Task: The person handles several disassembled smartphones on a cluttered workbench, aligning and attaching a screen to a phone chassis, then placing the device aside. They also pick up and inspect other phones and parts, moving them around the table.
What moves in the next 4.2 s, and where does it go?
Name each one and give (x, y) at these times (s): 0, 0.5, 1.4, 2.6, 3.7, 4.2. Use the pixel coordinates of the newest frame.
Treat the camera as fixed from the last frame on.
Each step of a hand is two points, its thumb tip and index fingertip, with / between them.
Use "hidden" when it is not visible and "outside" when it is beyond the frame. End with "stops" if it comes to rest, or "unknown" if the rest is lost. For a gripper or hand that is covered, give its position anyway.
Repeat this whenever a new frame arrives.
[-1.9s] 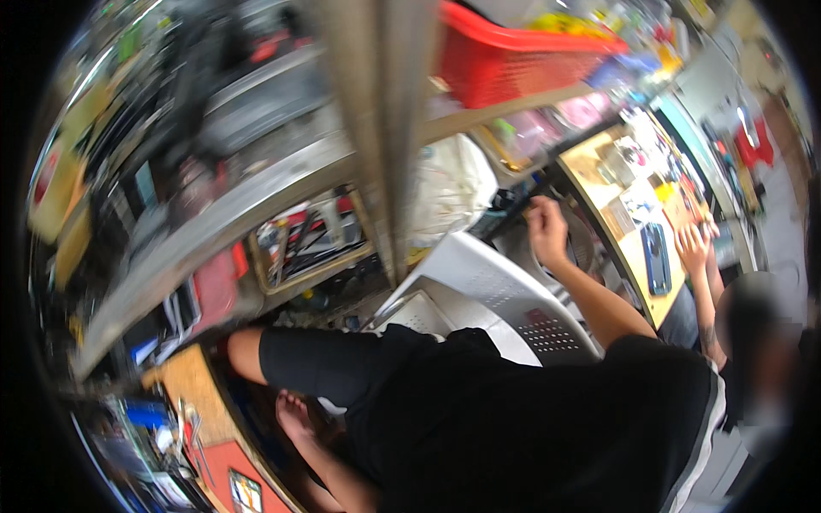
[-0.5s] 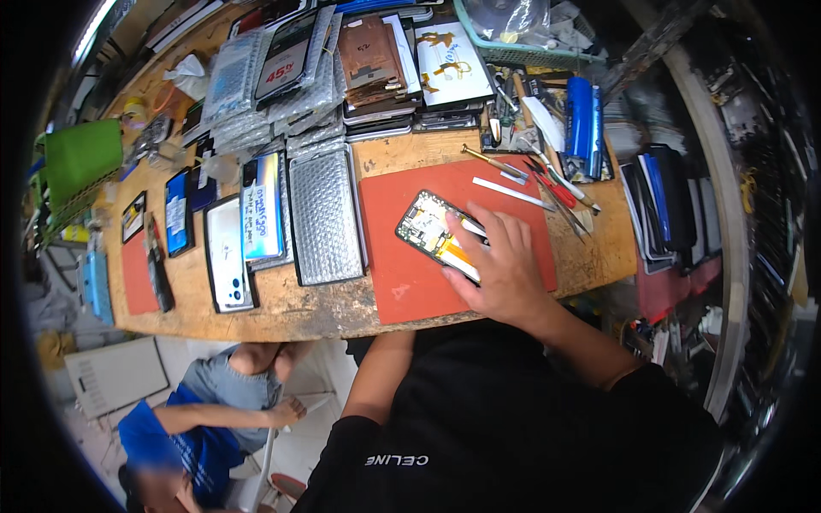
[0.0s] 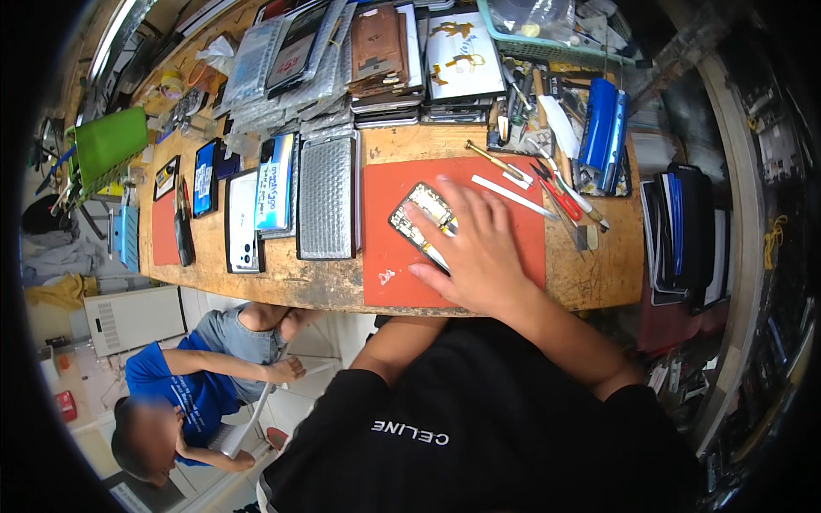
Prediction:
open phone chassis with orange flex cable: (431, 226) (455, 243) (443, 239) (460, 250) (418, 258) (449, 219)
left hand: (507, 261)/(505, 247) (410, 367)/(433, 339) (393, 225)/(391, 222) (435, 290)/(434, 279) (337, 229)/(352, 227) (434, 270)/(431, 228)
right hand: (424, 264)/(415, 208) (463, 279)/(475, 213) (443, 277)/(456, 224) (455, 243)/(462, 215) (447, 283)/(440, 275) (484, 247)/(454, 243)

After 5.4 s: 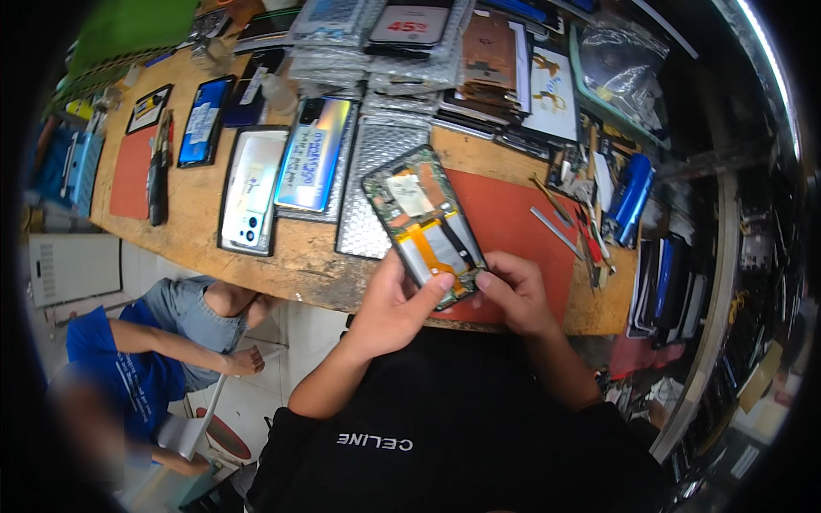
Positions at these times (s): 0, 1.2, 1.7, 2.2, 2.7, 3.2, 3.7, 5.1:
open phone chassis with orange flex cable: (425, 227) (468, 222) (497, 232) (495, 243) (497, 244) (500, 242) (459, 234) (382, 185)
silver bubble-wrapped screen: (372, 173) (372, 173) (372, 173) (389, 177) (332, 160) (313, 162) (326, 167) (383, 193)
left hand: (447, 278)/(437, 239) (470, 280)/(468, 240) (478, 298)/(469, 277) (389, 228)/(354, 179) (310, 195)/(289, 163) (277, 200)/(257, 175) (320, 214)/(297, 181) (403, 235)/(355, 185)
right hand: (478, 278)/(463, 274) (509, 283)/(489, 275) (510, 276)/(500, 249) (513, 270)/(507, 259) (511, 272)/(506, 260) (514, 268)/(507, 256) (486, 268)/(472, 241) (478, 276)/(480, 261)

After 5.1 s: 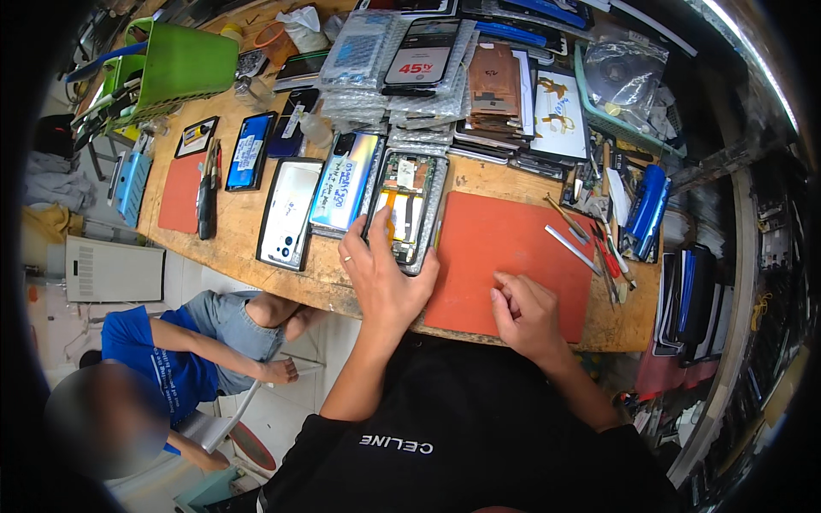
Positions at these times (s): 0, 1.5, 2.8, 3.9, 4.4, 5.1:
open phone chassis with orange flex cable: (407, 209) (318, 213) (345, 197) (417, 209) stops
silver bubble-wrapped screen: (407, 215) (320, 216) (346, 198) (408, 207) (392, 206) (392, 206)
black-rimmed tray of small phone parts: (410, 218) (320, 219) (345, 202) (417, 213) hidden hidden
left hand: (427, 255)/(382, 209) (347, 251)/(298, 229) (366, 242)/(326, 213) (431, 258)/(387, 211) (299, 244)/(271, 218) (315, 248)/(270, 225)

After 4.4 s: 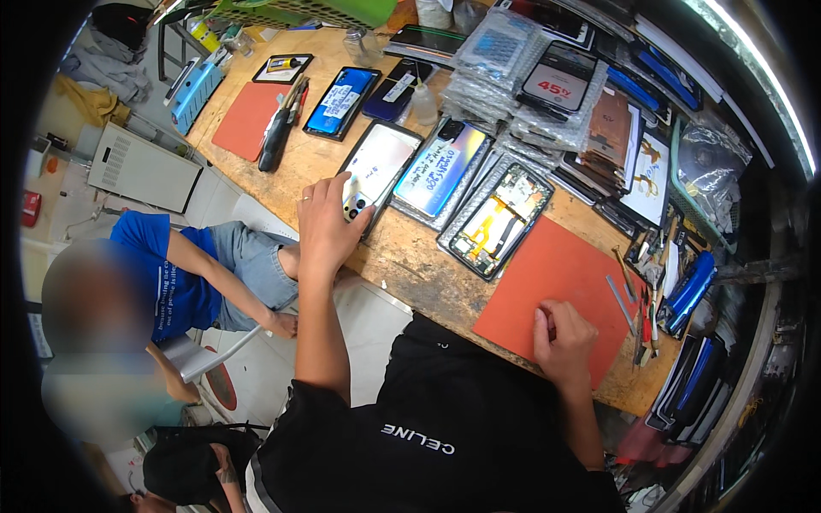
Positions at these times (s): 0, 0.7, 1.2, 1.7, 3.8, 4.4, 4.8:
white phone back in black tray: (376, 172) (375, 173) (370, 176) (365, 171) (368, 171) (315, 146) (324, 146)
left hand: (365, 210)/(345, 174) (380, 220)/(341, 181) (373, 224)/(339, 188) (373, 218)/(338, 190) (375, 215)/(324, 186) (328, 189)/(288, 174) (341, 195)/(280, 172)

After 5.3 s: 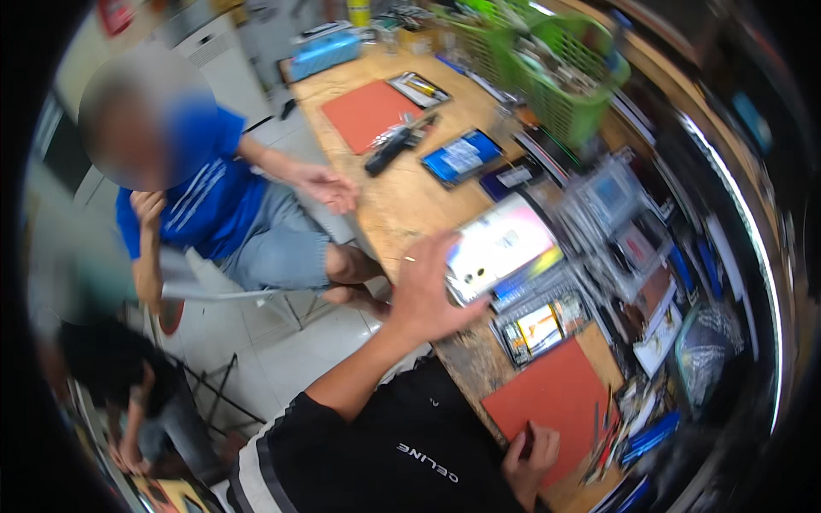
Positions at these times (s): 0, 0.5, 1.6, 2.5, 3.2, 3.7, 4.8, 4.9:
white phone back in black tray: (500, 248) (500, 244) (361, 80) (365, 88) stops
dark labeled phone bundled with bubble wrap: (512, 177) (512, 177) (512, 177) (512, 177) (512, 177) (512, 177) (440, 142) (436, 141)
left hand: (476, 298)/(454, 236) (480, 291)/(452, 235) (364, 91)/(334, 79) unknown
right hand: (522, 438)/(530, 425) (521, 439)/(527, 428) (518, 448)/(525, 441) (515, 435)/(525, 431) (521, 474)/(537, 468) (548, 440)/(561, 433) (545, 445)/(553, 438) (546, 446)/(554, 438)

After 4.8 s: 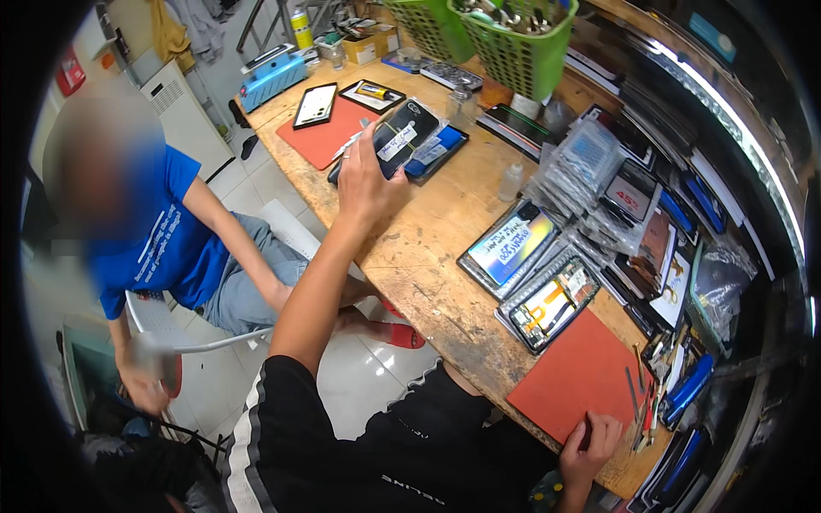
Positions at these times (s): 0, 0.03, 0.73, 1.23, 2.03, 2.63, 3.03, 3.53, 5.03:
dark labeled phone bundled with bubble wrap: (399, 139) (395, 138) (376, 145) (392, 154) (399, 164) (392, 143) (362, 138) (354, 142) hidden
left hand: (400, 168)/(373, 121) (395, 167)/(367, 121) (376, 176)/(346, 134) (386, 184)/(363, 138) (396, 187)/(377, 148) (383, 157)/(378, 142) (340, 146)/(377, 135) (328, 149)/(369, 135) (477, 491)/(477, 488)
right hand: (584, 425)/(590, 414) (585, 425)/(591, 415) (588, 427)/(593, 417) (588, 427)/(594, 418) (587, 427)/(592, 416) (585, 427)/(590, 417) (586, 426)/(592, 417) (587, 426)/(592, 417) (570, 446)/(587, 432)

